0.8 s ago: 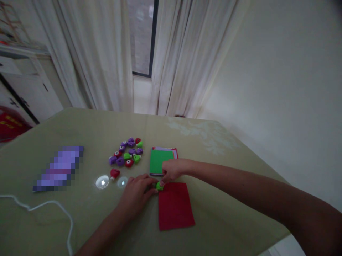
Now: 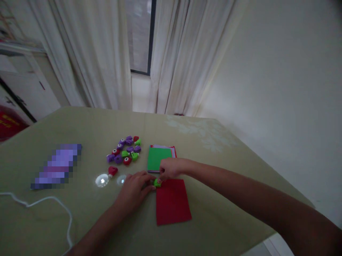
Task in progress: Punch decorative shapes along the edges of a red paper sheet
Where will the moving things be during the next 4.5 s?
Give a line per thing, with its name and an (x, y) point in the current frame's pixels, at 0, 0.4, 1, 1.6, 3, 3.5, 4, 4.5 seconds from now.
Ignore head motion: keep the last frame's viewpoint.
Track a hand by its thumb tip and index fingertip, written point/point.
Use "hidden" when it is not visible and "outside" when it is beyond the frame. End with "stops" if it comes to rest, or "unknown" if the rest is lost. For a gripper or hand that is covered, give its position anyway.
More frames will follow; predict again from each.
red paper sheet: (173, 201) (173, 201) (173, 201) (173, 202) (171, 196) (173, 194) (172, 192) (170, 191)
green craft punch: (157, 183) (158, 184) (158, 183) (153, 179) (151, 173) (126, 201) (101, 205) hidden
left hand: (153, 186)/(156, 183) (153, 185)/(156, 180) (152, 187)/(156, 181) (150, 183)/(152, 178) (148, 176)/(150, 169) (121, 204)/(127, 195) (99, 216)/(102, 193) (110, 174)/(116, 170)
right hand: (159, 185)/(165, 181) (163, 167)/(167, 169) (163, 194)/(167, 179) (163, 196)/(167, 181) (164, 182)/(164, 179) (167, 178)/(168, 178) (166, 176)/(168, 178) (166, 172)/(167, 175)

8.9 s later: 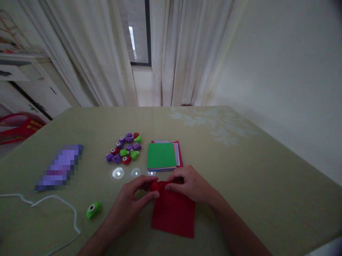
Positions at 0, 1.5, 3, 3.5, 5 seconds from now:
left hand: (158, 191)/(158, 181) (152, 193)/(158, 187) (153, 196)/(160, 191) stops
right hand: (165, 187)/(166, 188) (167, 184)/(165, 186) (166, 186)/(164, 189) (165, 186)/(164, 188) (167, 180)/(167, 180)

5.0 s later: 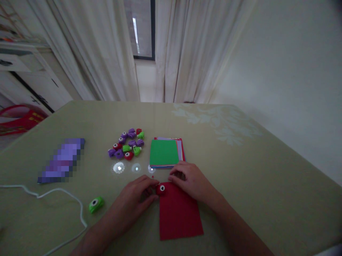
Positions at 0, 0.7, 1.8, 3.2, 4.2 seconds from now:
red craft punch: (161, 189) (160, 191) (158, 194) (160, 190) (139, 181)
left hand: (156, 194)/(161, 188) (155, 196)/(160, 189) (156, 195)/(160, 191) (155, 194)/(161, 187) (138, 185)/(141, 181)
right hand: (170, 178)/(170, 177) (163, 183)/(167, 179) (160, 199)/(167, 186) (168, 193)/(171, 176) (167, 204)/(171, 185)

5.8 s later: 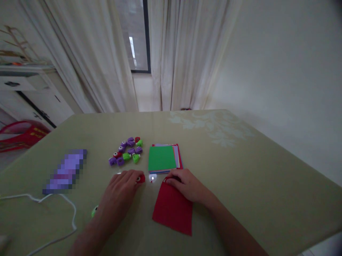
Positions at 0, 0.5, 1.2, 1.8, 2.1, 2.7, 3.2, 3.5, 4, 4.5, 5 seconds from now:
red paper sheet: (175, 206) (182, 209) (181, 209) (182, 208) (183, 206) (182, 205) stops
red craft punch: (140, 178) (146, 177) (157, 187) (159, 190) (160, 191) (157, 192) (158, 192) (158, 192) (159, 192) stops
left hand: (139, 181)/(143, 178) (149, 182)/(149, 174) (155, 184)/(157, 180) (159, 193)/(159, 181) (159, 194)/(161, 183) (158, 191)/(162, 183) (161, 193)/(164, 185) (159, 194)/(161, 185) (161, 195)/(161, 185) (162, 194)/(162, 186) (164, 195)/(164, 187)

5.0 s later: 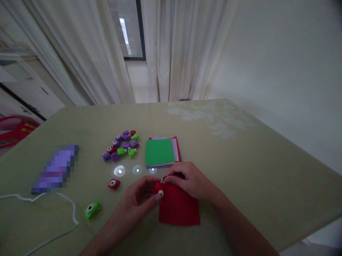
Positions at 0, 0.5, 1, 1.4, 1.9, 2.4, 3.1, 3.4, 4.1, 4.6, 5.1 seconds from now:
left hand: (161, 192)/(162, 183) (162, 194)/(161, 185) (161, 194)/(162, 185) (160, 192)/(163, 185) (157, 195)/(162, 189) (158, 195)/(162, 191) stops
right hand: (164, 179)/(164, 184) (162, 180)/(163, 184) (161, 182)/(162, 185) (161, 183)/(161, 185) (164, 182)/(164, 182) (164, 182)/(163, 182) (165, 189)/(168, 182) (172, 189)/(171, 179) (161, 195)/(176, 181) (163, 197)/(175, 183) (165, 196)/(174, 186)

